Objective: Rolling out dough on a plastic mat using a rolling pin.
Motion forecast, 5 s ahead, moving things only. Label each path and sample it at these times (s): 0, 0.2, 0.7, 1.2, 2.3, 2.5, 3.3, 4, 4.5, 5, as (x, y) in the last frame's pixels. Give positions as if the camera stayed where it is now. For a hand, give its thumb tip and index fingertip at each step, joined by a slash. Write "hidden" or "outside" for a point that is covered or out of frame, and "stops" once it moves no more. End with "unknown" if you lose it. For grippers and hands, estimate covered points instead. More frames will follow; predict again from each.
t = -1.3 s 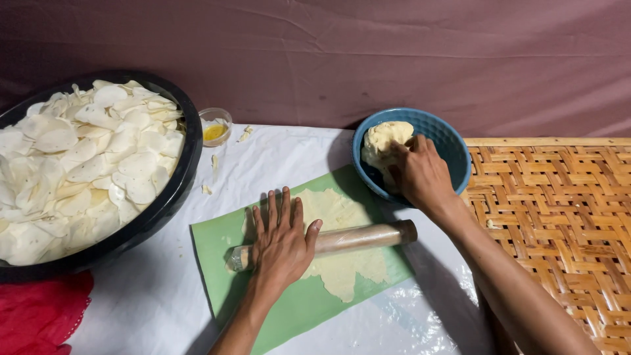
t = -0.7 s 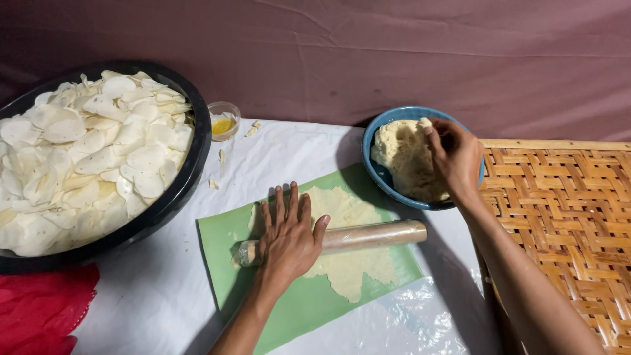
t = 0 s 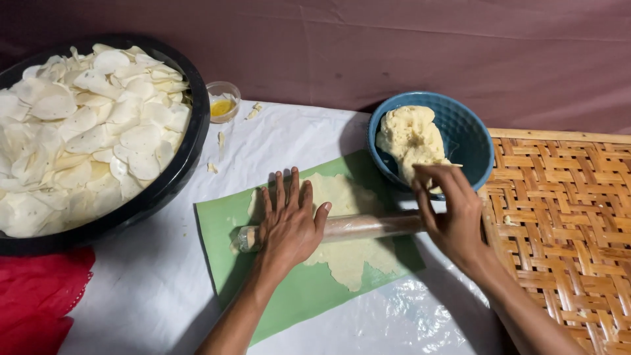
plastic-wrapped wooden rolling pin: (330, 230) (330, 230) (331, 231) (334, 248) (331, 237) (331, 236) (332, 237) (334, 254) (333, 260) (337, 264)
small pinch of dough: (422, 182) (371, 244) (365, 256) (362, 263) (364, 267) (365, 264) (361, 258) (361, 269) stops
left hand: (329, 204)/(307, 185) (325, 203)/(305, 182) (326, 210)/(307, 184) (333, 249)/(327, 216) (327, 225)/(319, 203) (327, 223)/(319, 203) (328, 223)/(318, 206) (337, 272)/(334, 238) (322, 276)/(332, 249) (330, 295)/(337, 265)
right hand: (414, 180)/(411, 167) (376, 268)/(378, 248) (366, 288)/(358, 259) (376, 291)/(365, 264) (378, 292)/(369, 262) (366, 280)/(373, 257) (364, 285)/(362, 256) (378, 225)/(378, 212) (370, 236)/(376, 196) (377, 257)/(381, 214)

